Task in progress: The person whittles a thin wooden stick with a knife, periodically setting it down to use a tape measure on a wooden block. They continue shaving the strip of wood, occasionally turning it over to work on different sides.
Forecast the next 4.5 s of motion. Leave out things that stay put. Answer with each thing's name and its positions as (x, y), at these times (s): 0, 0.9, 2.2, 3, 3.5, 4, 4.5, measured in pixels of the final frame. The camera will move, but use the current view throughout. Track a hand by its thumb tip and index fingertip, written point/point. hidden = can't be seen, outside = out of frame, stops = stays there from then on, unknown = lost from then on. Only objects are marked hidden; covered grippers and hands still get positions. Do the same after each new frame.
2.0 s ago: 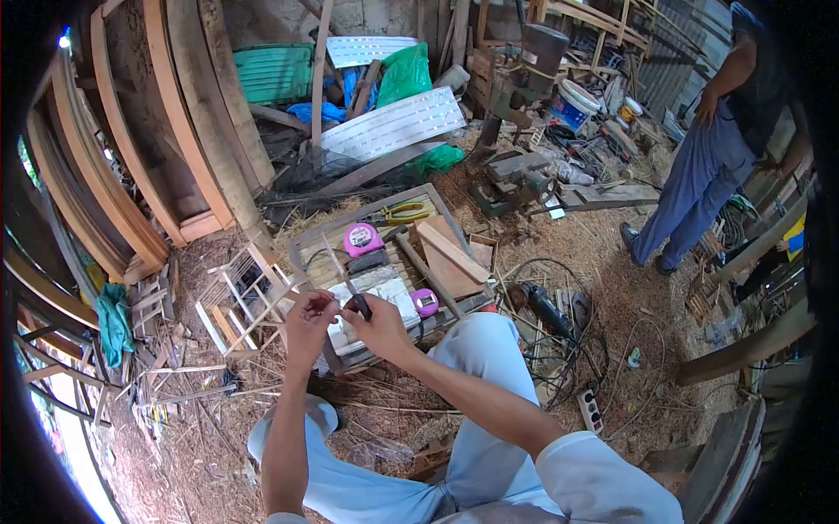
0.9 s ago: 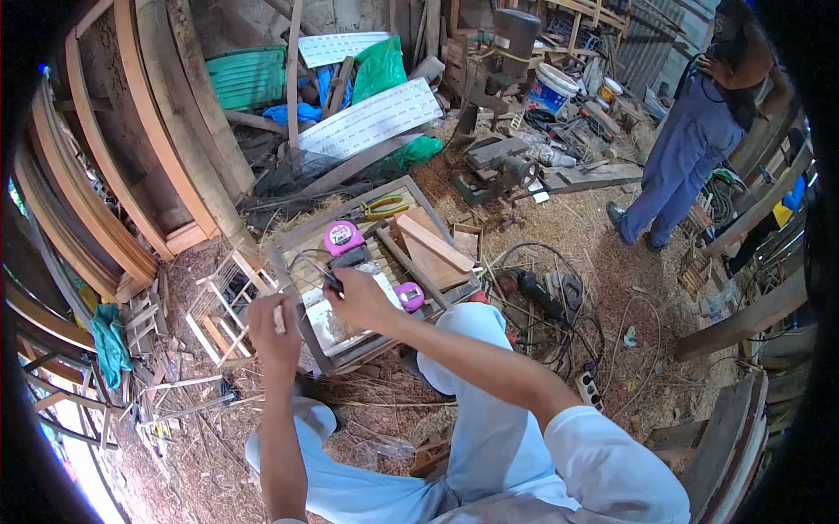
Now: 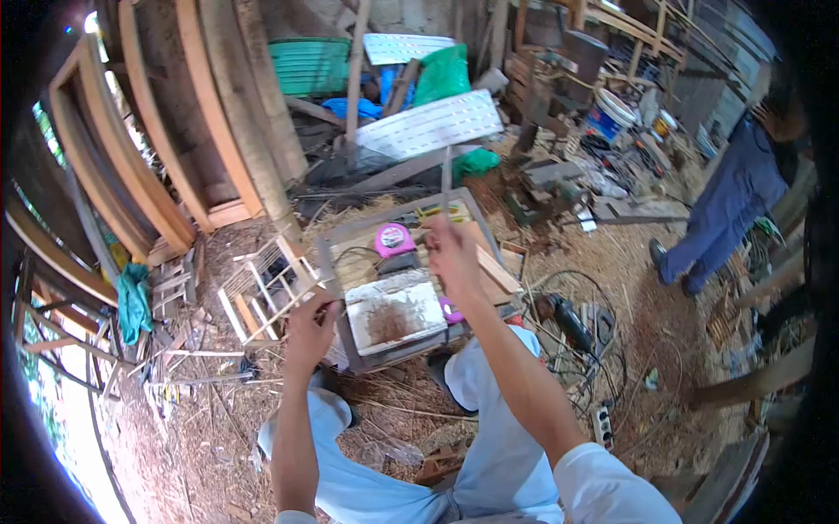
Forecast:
black-handled knife: (444, 210) (395, 300) (399, 277) (374, 314) (398, 298) (469, 262) (398, 285)
thin wooden stick: (374, 278) (373, 299) (360, 298) (385, 278) (380, 286) (366, 284) (363, 289)
left hand: (335, 303)/(333, 298) (343, 319)/(342, 313) (317, 325)/(320, 318) (340, 317)/(342, 311) (336, 324)/(341, 324) (293, 330)/(298, 328) (321, 318)/(324, 317)
right hand: (433, 218)/(429, 230) (379, 281)/(364, 288) (396, 262)/(388, 272) (352, 296)/(349, 312) (375, 280)/(369, 292) (449, 220)/(435, 229) (379, 260)/(368, 275)

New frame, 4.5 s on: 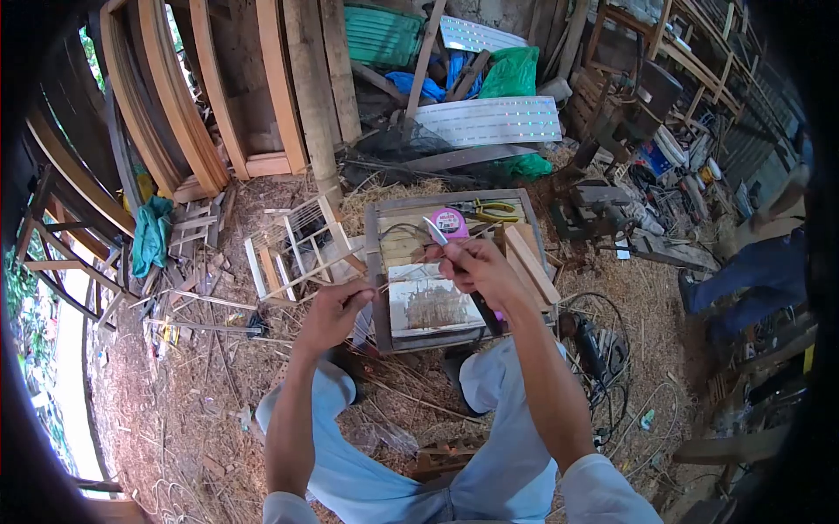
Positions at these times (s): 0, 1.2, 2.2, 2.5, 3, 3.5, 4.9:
black-handled knife: (461, 272) (479, 272) (478, 257) (485, 254) (438, 278) (535, 243) (458, 284)
thin wooden stick: (422, 269) (427, 270) (415, 263) (421, 261) (408, 268) (372, 256) (406, 259)
left hand: (368, 291)/(371, 290) (362, 289)/(366, 283) (351, 295)/(355, 289) (347, 293)/(354, 286) (366, 283)/(373, 275) (295, 277)/(301, 273) (352, 270)/(355, 264)
right hand: (448, 242)/(432, 256) (467, 234)/(452, 245) (472, 224)/(467, 241) (477, 222)/(468, 234) (429, 240)/(416, 250) (527, 202)/(513, 209) (455, 232)/(440, 240)

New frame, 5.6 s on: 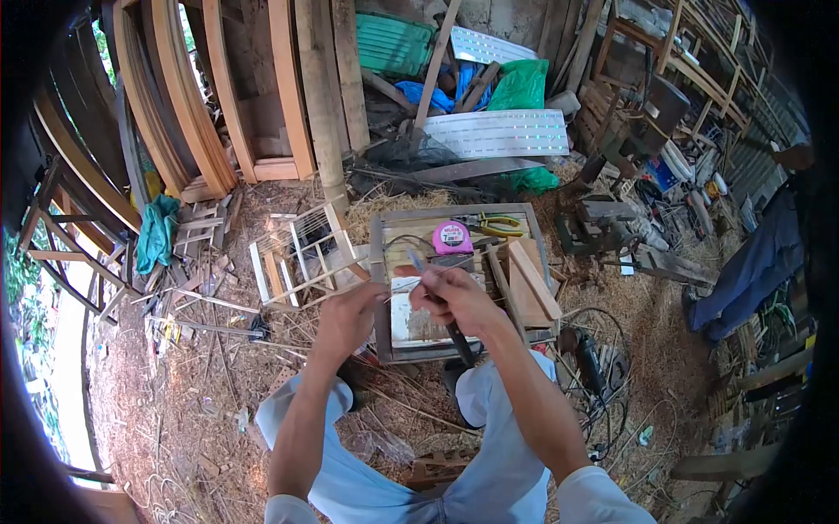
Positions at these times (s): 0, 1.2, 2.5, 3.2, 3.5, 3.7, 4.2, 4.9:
black-handled knife: (442, 308) (408, 313) (510, 257) (474, 277) (425, 291) (435, 300) (449, 305) (488, 288)
thin wooden stick: (405, 291) (369, 262) (466, 259) (465, 235) (445, 230) (439, 221) (453, 268) (443, 282)
left hand: (375, 296)/(383, 288) (350, 246)/(352, 243) (405, 305)/(406, 298) (402, 298)/(403, 295) (386, 291)/(387, 288) (381, 288)/(383, 287) (407, 304)/(407, 304) (393, 317)/(393, 313)
right hand: (426, 267)/(404, 272) (394, 265)/(386, 269) (507, 214)/(505, 229) (458, 240)/(459, 252) (402, 277)/(403, 282) (423, 262)/(402, 266) (428, 282)/(420, 292) (470, 252)/(463, 261)

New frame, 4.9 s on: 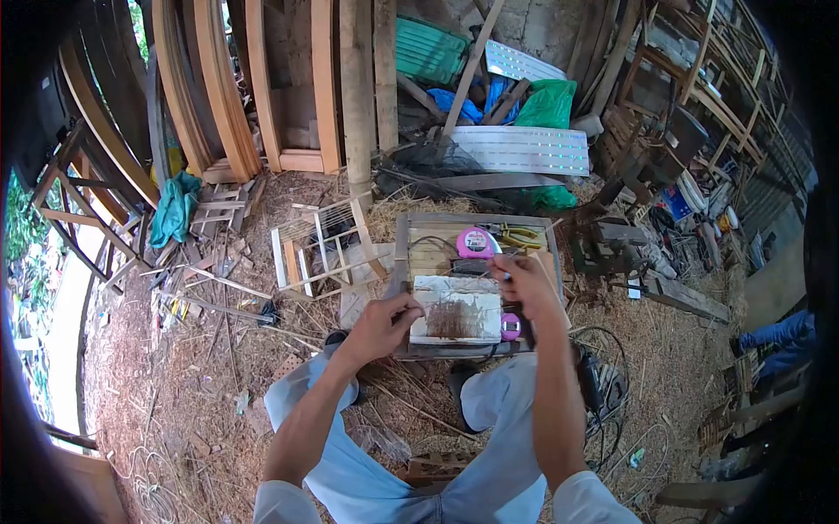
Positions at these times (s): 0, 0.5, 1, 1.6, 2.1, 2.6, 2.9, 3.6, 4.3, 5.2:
black-handled knife: (510, 291) (455, 308) (520, 288) (577, 274) (452, 303) (480, 298) (529, 276) (529, 274) (459, 298) (506, 297)
thin wooden stick: (469, 282) (465, 267) (469, 288) (410, 276) (431, 280) (457, 287) (453, 275) (457, 280) (436, 286) (420, 268)
left hand: (419, 310)/(419, 307) (414, 299)/(415, 291) (410, 310)/(412, 304) (337, 288)/(339, 287) (417, 281)/(421, 285) (421, 300)/(421, 304) (384, 298)/(385, 302) (387, 304)/(387, 306) (418, 288)/(420, 285) (361, 279)/(363, 273)
right hand: (497, 255)/(489, 264) (440, 274)/(429, 280) (510, 262)/(499, 270) (582, 237)/(573, 240) (436, 269)/(423, 274) (464, 270)/(451, 282) (522, 243)/(508, 246) (521, 247)/(510, 254) (446, 269)/(432, 272) (495, 266)/(486, 259)

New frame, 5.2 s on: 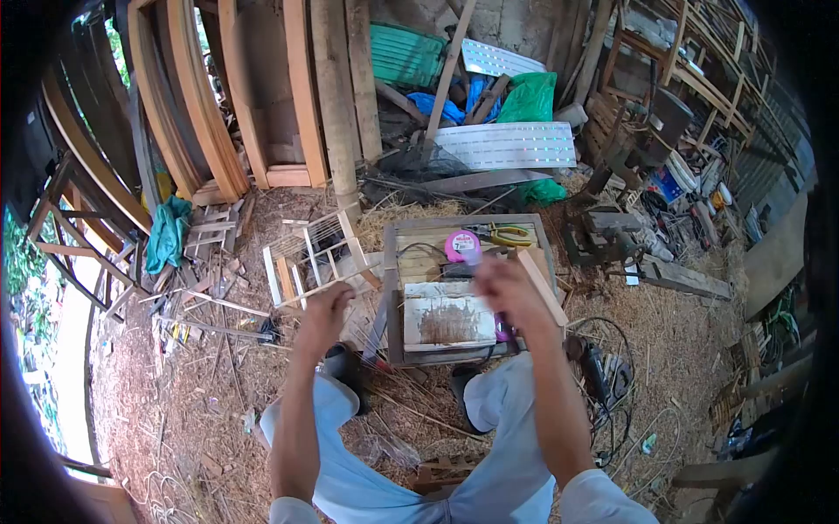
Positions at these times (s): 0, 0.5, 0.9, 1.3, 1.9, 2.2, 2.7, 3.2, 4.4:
black-handled knife: (496, 299) (446, 307) (445, 306) (448, 305) (483, 291) (505, 278) (496, 274) (466, 271) (452, 287)
thin wooden stick: (406, 278) (422, 294) (425, 298) (421, 302) (430, 292) (430, 290) (379, 270) (379, 291) (391, 269)
left hand: (349, 293)/(351, 287) (401, 304)/(406, 298) (409, 307)/(410, 306) (399, 313)/(401, 313) (373, 317)/(376, 318) (358, 325)/(361, 327) (311, 297)/(316, 298) (359, 266)/(364, 263) (342, 246)/(346, 246)
right hand: (482, 269)/(473, 263) (428, 281)/(419, 289) (425, 286)/(419, 294) (427, 281)/(419, 291) (469, 253)/(457, 263) (495, 245)/(486, 255) (477, 254)/(474, 257) (465, 267)/(463, 252) (426, 269)/(423, 269)

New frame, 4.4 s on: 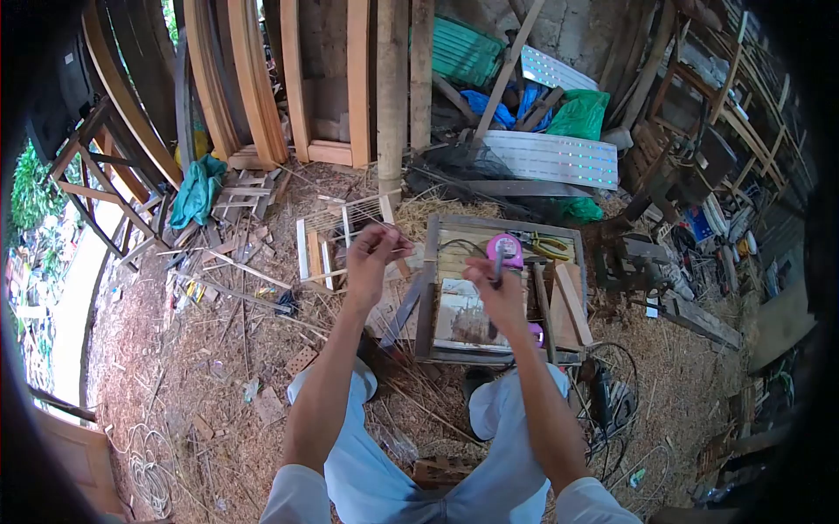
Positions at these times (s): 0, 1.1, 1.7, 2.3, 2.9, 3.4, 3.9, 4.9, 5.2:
black-handled knife: (496, 288) (603, 224) (495, 286) (486, 285) (493, 297) (513, 296) (475, 304) (504, 297) (499, 295)
thin wooden stick: (439, 261) (499, 258) (465, 280) (470, 278) (490, 271) (485, 288) (462, 281) (458, 271) (470, 274)
left hand: (393, 229)/(396, 230) (426, 297)/(428, 286) (431, 283)/(440, 274) (447, 294)/(447, 290) (451, 295)/(458, 288) (453, 303)/(460, 298) (448, 288)/(450, 283) (422, 281)/(423, 275) (439, 281)/(443, 275)
right hand: (473, 266)/(469, 266) (591, 196)/(604, 176) (489, 252)/(470, 250) (476, 269)/(465, 275) (487, 267)/(471, 272) (502, 266)/(494, 269) (471, 270)/(457, 268) (498, 267)/(485, 276) (496, 259)/(481, 259)

